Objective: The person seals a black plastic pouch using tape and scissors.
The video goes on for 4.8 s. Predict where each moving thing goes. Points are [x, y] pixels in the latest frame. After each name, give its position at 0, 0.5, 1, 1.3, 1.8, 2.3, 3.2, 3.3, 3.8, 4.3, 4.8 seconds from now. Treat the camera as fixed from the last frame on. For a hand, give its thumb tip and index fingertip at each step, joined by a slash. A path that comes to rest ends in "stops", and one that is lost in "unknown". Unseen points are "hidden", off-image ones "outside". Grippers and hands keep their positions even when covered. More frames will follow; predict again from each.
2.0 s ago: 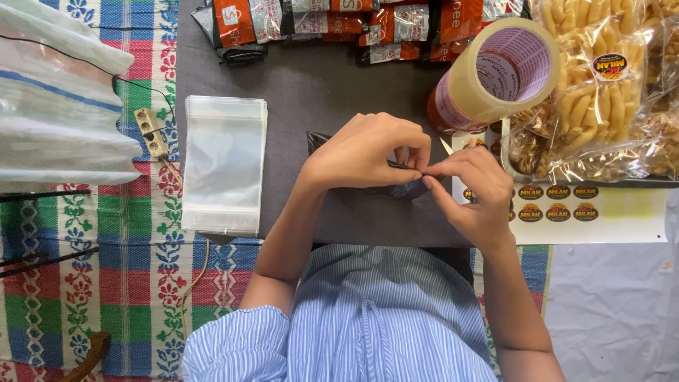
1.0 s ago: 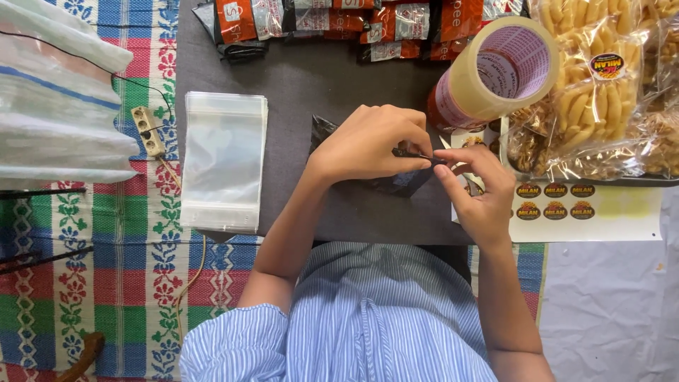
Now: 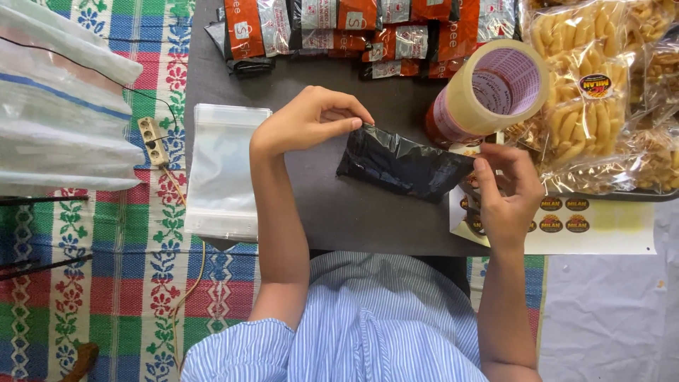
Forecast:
black plastic pouch: [404, 163] [410, 161] [416, 151] [416, 150] [412, 151] [406, 154] [391, 158] stops
left hand: [361, 123]/[372, 125] [374, 114]/[379, 120] [410, 93]/[412, 98] [412, 92]/[418, 86] [409, 98]/[420, 87] [416, 107]/[418, 101] [405, 105]/[416, 99] [407, 111]/[418, 101] [411, 122]/[417, 99] [409, 113]/[419, 97] [408, 110]/[399, 91]
right hand: [480, 158]/[485, 149] [497, 119]/[504, 119] [496, 125]/[496, 127] [488, 128]/[485, 129] [478, 145]/[477, 148] [436, 133]/[451, 130] [408, 108]/[414, 105] [408, 108]/[414, 105] [412, 108]/[418, 108] [414, 106]/[416, 106] [414, 111]/[425, 105]

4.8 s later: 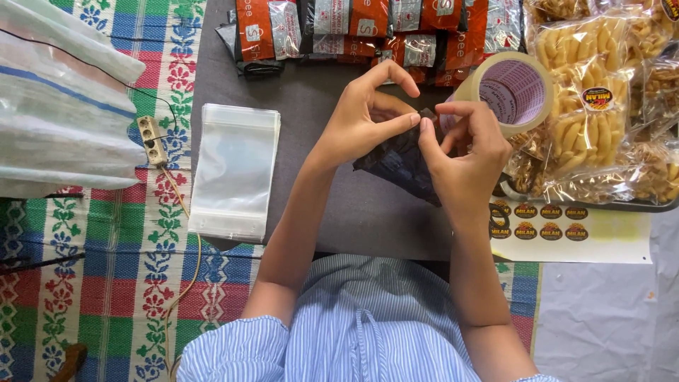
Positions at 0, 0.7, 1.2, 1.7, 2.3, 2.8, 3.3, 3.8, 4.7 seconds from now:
black plastic pouch: [401, 159] [409, 162] [406, 165] [406, 165] [409, 169] [401, 169] [398, 168] [397, 168] [397, 145]
left hand: [421, 117]/[413, 98] [416, 126]/[421, 113] [419, 132]/[423, 123] [421, 135]/[430, 110] [421, 144]/[429, 137] [416, 142]/[422, 132] [410, 141]/[413, 132] [410, 139]/[409, 131] [383, 95]/[382, 92]
right hand: [426, 118]/[437, 113] [430, 135]/[429, 129] [431, 130]/[430, 133] [434, 124]/[432, 135] [436, 125]/[429, 140] [422, 141]/[423, 145] [416, 142]/[420, 148] [416, 141]/[420, 145] [448, 156]/[450, 146]

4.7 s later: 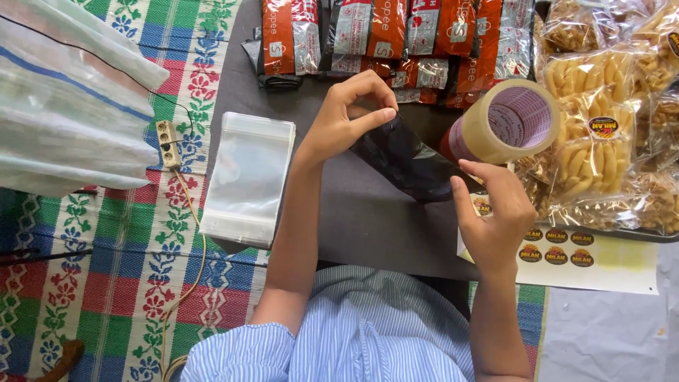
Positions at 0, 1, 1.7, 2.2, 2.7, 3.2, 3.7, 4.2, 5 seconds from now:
black plastic pouch: [407, 159] [418, 172] [418, 197] [423, 187] [403, 159] [433, 150] stops
roll of clear tape: [511, 121] [511, 121] [511, 121] [511, 121] [511, 121] [525, 114] [521, 112] stops
left hand: [396, 112]/[395, 108] [396, 113]/[395, 107] [406, 126]/[433, 103] [417, 139]/[425, 124] [376, 105]/[373, 108] [476, 132]/[481, 103] [471, 126]/[476, 115] [470, 125]/[470, 122] [470, 134]/[463, 119]
right hand: [456, 172]/[457, 163] [485, 182]/[479, 178] [420, 208]/[409, 197] [404, 197]/[381, 195] [436, 219]/[409, 207] [532, 171]/[548, 150] [492, 146]/[497, 131] [487, 146]/[494, 133] [479, 144]/[490, 133]

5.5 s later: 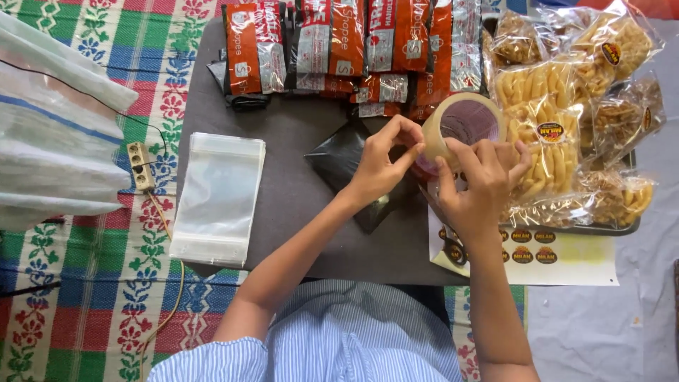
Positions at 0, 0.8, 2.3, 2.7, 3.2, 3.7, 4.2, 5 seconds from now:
black-handled scissors: [447, 231] [447, 231] [501, 135] [442, 138] [435, 139] stops
roll of clear tape: [464, 129] [472, 134] [447, 153] stops
right hand: [436, 156]/[446, 145] [442, 155]/[451, 137] [548, 147]/[512, 113] [489, 126]/[484, 129] [471, 123]/[462, 119] [465, 125]/[459, 120] [468, 123]/[465, 124] [467, 119]/[467, 122]

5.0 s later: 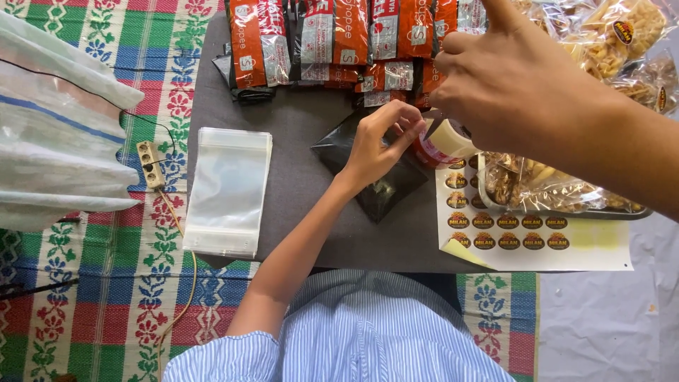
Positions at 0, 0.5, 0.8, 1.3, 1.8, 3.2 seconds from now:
black-handled scissors: [435, 125] [434, 123] [431, 127] [428, 127] [435, 127] [480, 125]
left hand: [423, 126]/[421, 126] [424, 124]/[421, 123] [423, 124]/[422, 124] [411, 112]/[410, 117] [399, 106]/[389, 93] [415, 122]/[405, 106]
right hand: [471, 103]/[471, 107] [470, 105]/[485, 101] [467, 108]/[488, 109] [463, 102]/[495, 119] [497, 114]/[467, 116] [508, 143]/[487, 113]

